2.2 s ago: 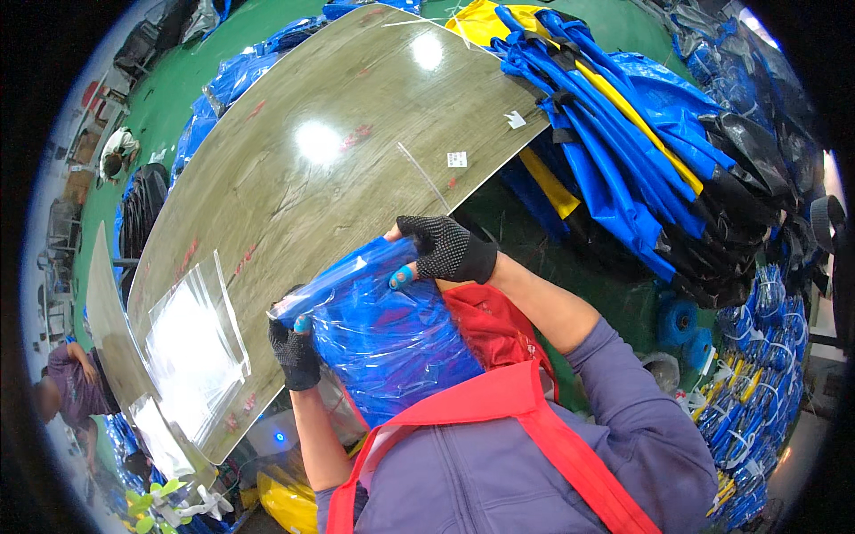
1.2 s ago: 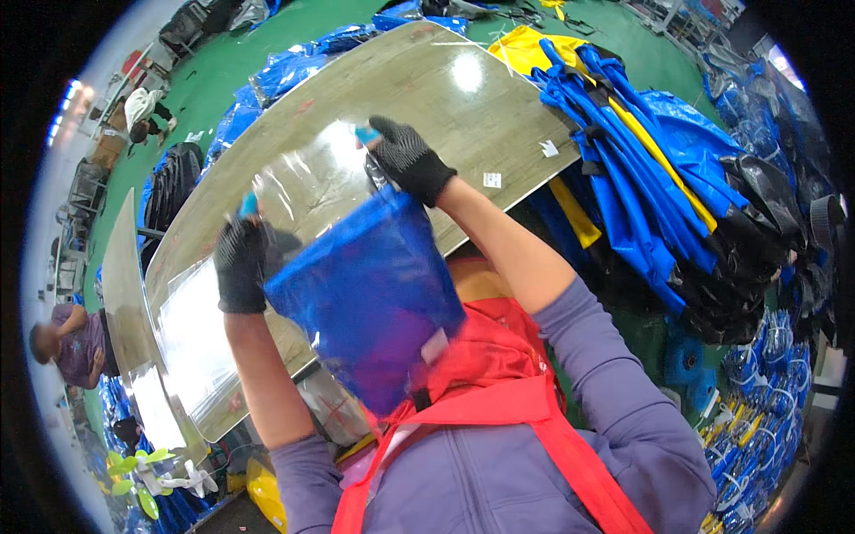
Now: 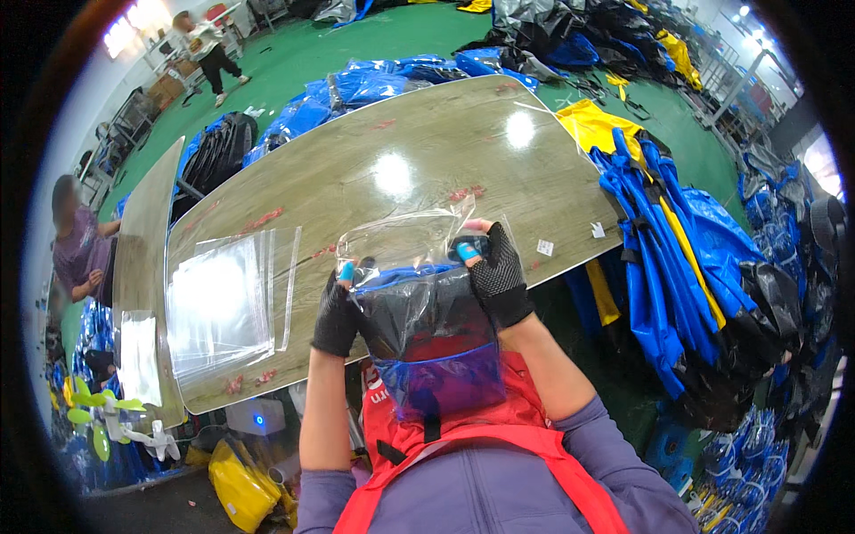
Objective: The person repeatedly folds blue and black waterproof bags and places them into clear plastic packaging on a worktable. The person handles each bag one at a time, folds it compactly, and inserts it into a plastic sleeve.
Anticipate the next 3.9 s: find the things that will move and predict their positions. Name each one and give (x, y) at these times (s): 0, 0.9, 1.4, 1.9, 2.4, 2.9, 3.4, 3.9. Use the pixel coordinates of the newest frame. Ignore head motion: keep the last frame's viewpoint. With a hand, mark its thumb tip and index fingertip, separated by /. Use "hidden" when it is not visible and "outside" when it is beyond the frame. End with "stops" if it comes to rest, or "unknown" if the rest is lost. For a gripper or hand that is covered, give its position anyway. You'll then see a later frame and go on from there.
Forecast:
folded blue and black waterproof bag: (427, 340) (421, 341) (420, 336) (426, 349) (451, 98) hidden hidden hidden
clear plastic sleeve: (421, 307) (412, 307) (418, 328) (425, 341) (446, 93) hidden hidden hidden
blue and black waterproof bag: (732, 260) (732, 260) (732, 260) (732, 260) (730, 240) (468, 237) (409, 280) (411, 264)
thin adhesive backing strip: (407, 216) (552, 73) hidden hidden hidden hidden hidden hidden
left hand: (349, 273)/(357, 268) (319, 254)/(335, 246) (324, 335)/(340, 321) (374, 325)/(351, 297) (355, 151)/(360, 137) (258, 382)/(261, 366) (225, 308)/(232, 306) (243, 272)/(245, 262)
right hand: (467, 241)/(466, 234) (511, 93)/(517, 85) (492, 296)/(464, 282) (517, 281)/(509, 260) (669, 178)/(671, 166) (458, 355)/(458, 310) (541, 224)/(570, 231) (583, 208)/(583, 209)

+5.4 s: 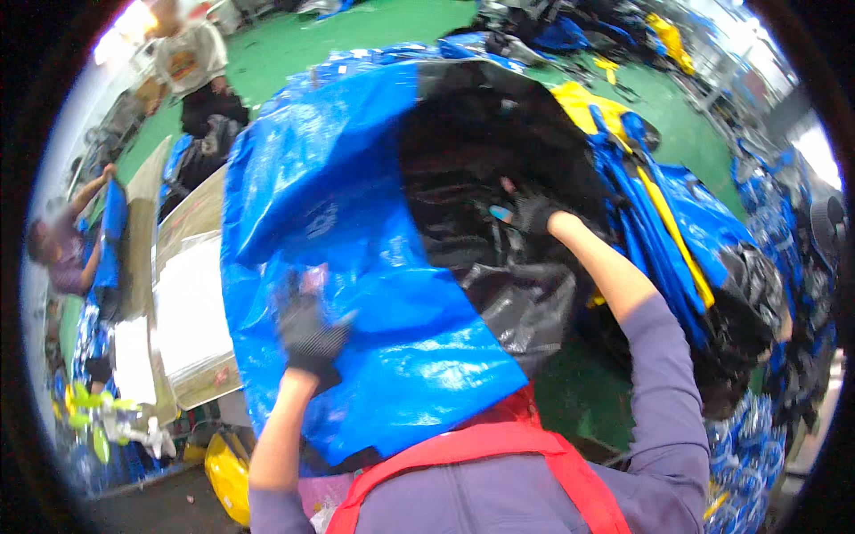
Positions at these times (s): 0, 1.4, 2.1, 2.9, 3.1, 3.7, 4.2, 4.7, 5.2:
blue and black waterproof bag: (394, 260) (365, 221) (383, 259) (407, 280) (421, 280) (377, 269) (384, 273) (400, 266) (423, 261)
left hand: (359, 328)/(338, 289) (196, 199)/(183, 200) (183, 237)/(174, 231) (437, 239)/(451, 205) (468, 267)/(479, 227) (243, 413)/(246, 369) (264, 328)/(231, 302) (355, 319)/(334, 276) (446, 295)/(472, 263)
right hand: (489, 218)/(499, 181) (471, 216)/(464, 191) (484, 229)/(463, 225) (497, 250)/(491, 206) (549, 346)/(534, 311) (492, 210)/(502, 207) (490, 232)/(510, 228) (539, 200)/(541, 178) (497, 237)/(505, 220)

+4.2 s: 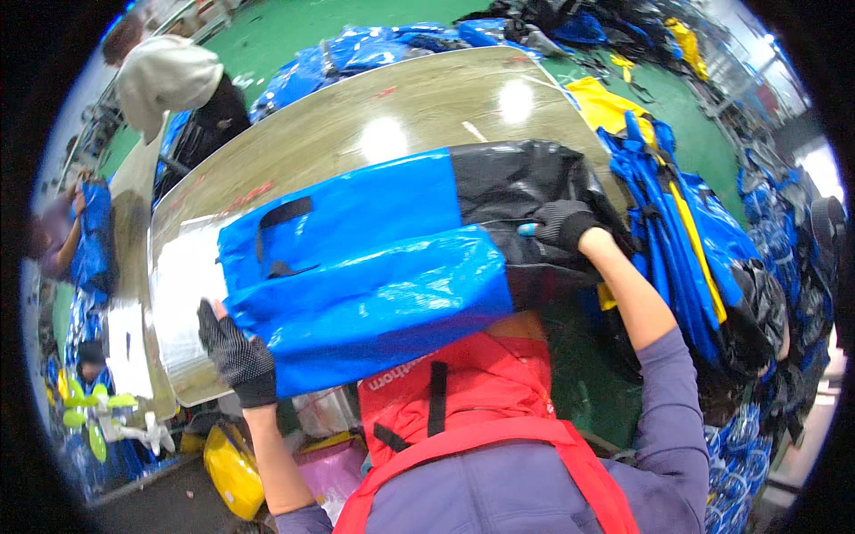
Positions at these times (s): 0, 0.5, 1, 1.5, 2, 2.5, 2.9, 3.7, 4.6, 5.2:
blue and black waterproof bag: (407, 267) (427, 259) (457, 252) (443, 271) (413, 276) (428, 260) (436, 269) (444, 281) (392, 249) (396, 237)
left hand: (275, 324)/(238, 296) (374, 315)/(352, 268) (471, 293)/(501, 261) (347, 353)/(351, 308) (238, 387)/(232, 356) (271, 313)/(247, 296) (338, 223)/(346, 208) (490, 279)/(508, 237) (245, 380)/(233, 362) (294, 307)/(267, 271)
right hand: (519, 230)/(537, 227) (571, 203)/(573, 179) (540, 243)/(545, 223) (499, 195)/(514, 188) (498, 189)/(520, 188) (496, 184)/(518, 183) (534, 245)/(539, 228) (563, 253)/(563, 238) (531, 190)/(541, 184) (526, 214)/(541, 194)

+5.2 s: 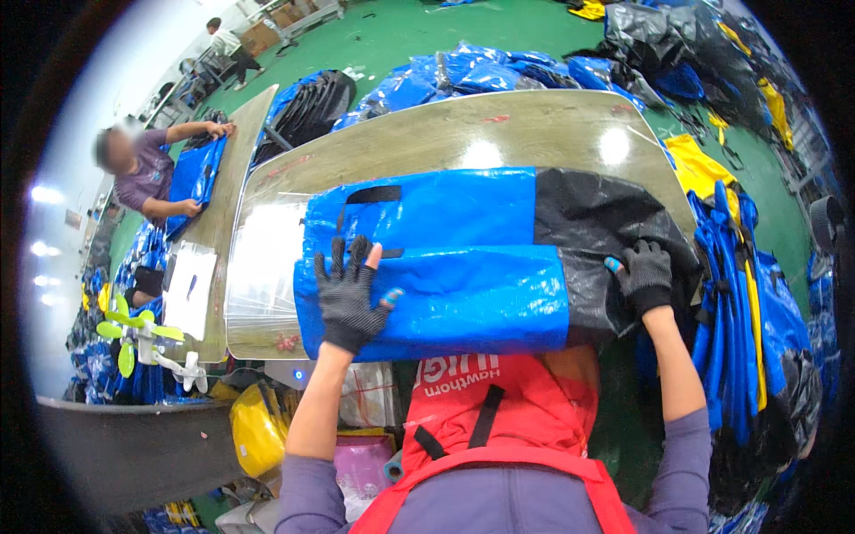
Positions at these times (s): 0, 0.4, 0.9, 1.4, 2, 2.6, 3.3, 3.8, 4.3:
blue and black waterproof bag: (488, 260) (477, 258) (521, 271) (497, 296) (508, 287) (530, 288) (483, 284) (453, 304) (457, 309)
left hand: (375, 299)/(358, 260) (528, 288)/(535, 237) (560, 285)/(575, 262) (404, 308)/(417, 303) (331, 298)/(315, 274) (560, 318)/(565, 257) (602, 308)/(609, 276) (512, 311)/(518, 275) (382, 300)/(369, 263)
right hand: (610, 266)/(627, 249) (606, 263)/(629, 224) (611, 277)/(614, 260) (611, 247)/(622, 249) (610, 245)/(625, 251) (648, 247)/(664, 250) (577, 300)/(595, 250) (536, 289)/(553, 257) (479, 307)/(501, 264)

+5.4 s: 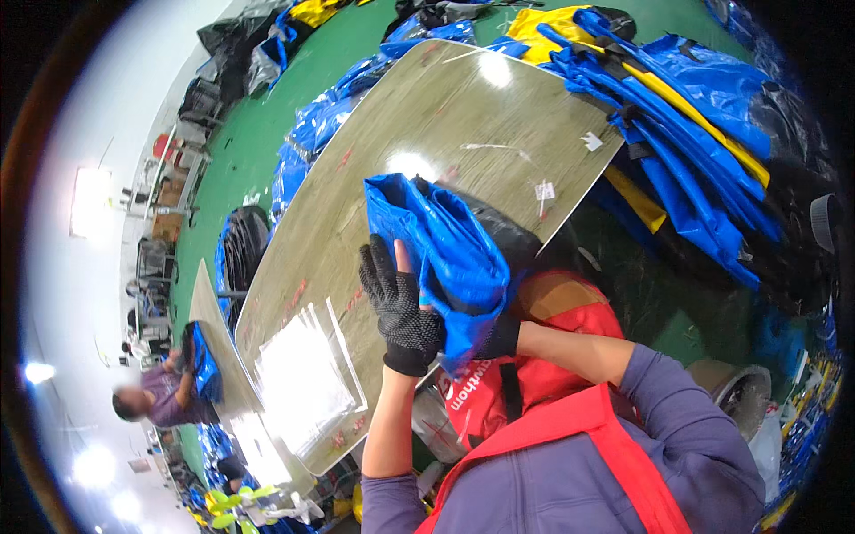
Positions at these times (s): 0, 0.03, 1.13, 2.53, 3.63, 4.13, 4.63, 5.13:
blue and black waterproof bag: (448, 260) (451, 262) (451, 281) (495, 279) (484, 323) (468, 368) (473, 368) (490, 358)
clear plastic sleeve: hidden hidden hidden (296, 393) (355, 342) (363, 308) (381, 267) (410, 282)
left hand: (418, 299)/(390, 259) (433, 286)/(403, 242) (440, 257)/(418, 219) (385, 351)/(383, 346) (405, 327)/(400, 320) (423, 353)/(409, 339) (389, 346)/(386, 338) (419, 358)/(419, 344)
right hand: (430, 332)/(409, 304) (432, 327)/(412, 301) (494, 352)/(482, 330) (544, 271)/(528, 246) (514, 313)/(503, 274) (447, 269)/(450, 270) (493, 291)/(501, 282) (518, 279)/(520, 261)

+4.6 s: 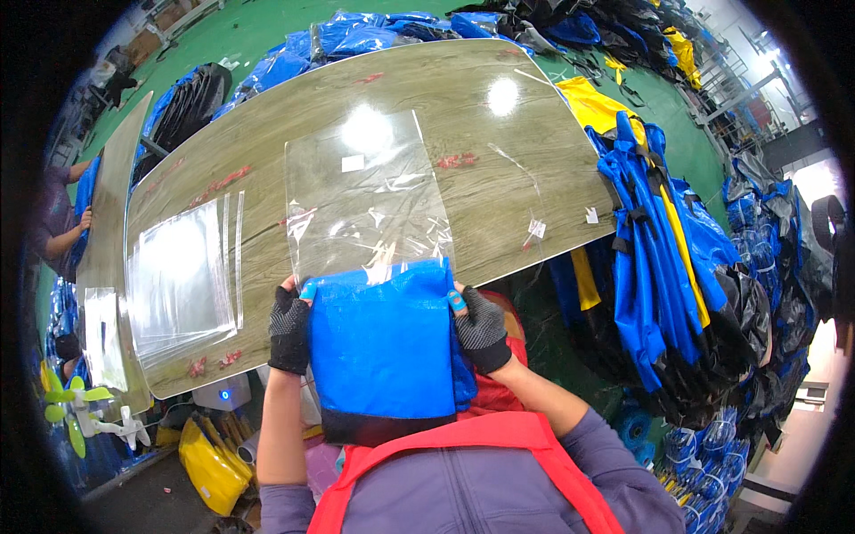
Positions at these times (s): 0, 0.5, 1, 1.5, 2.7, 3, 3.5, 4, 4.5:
blue and black waterproof bag: (387, 350) (409, 347) (423, 349) (434, 359) (407, 361) (418, 353) (414, 363) (423, 362) (437, 362)
clear plastic sleeve: (367, 200) (381, 232) (425, 243) (431, 277) (394, 307) (412, 300) (413, 325) (419, 335) (440, 349)
left hand: (307, 286)/(303, 275) (339, 315)/(337, 299) (393, 372)/(363, 335) (358, 361)/(355, 356) (386, 399)/(365, 357) (397, 409)/(382, 381) (385, 390)/(369, 348) (383, 377)/(369, 347) (383, 367)/(382, 344)
right hand: (448, 285)/(453, 280) (486, 288)/(489, 272) (475, 351)/(471, 340) (494, 350)/(491, 351) (458, 408)/(451, 366) (471, 406)/(475, 372) (460, 397)/(443, 355) (474, 370)/(464, 350) (482, 350)/(473, 330)

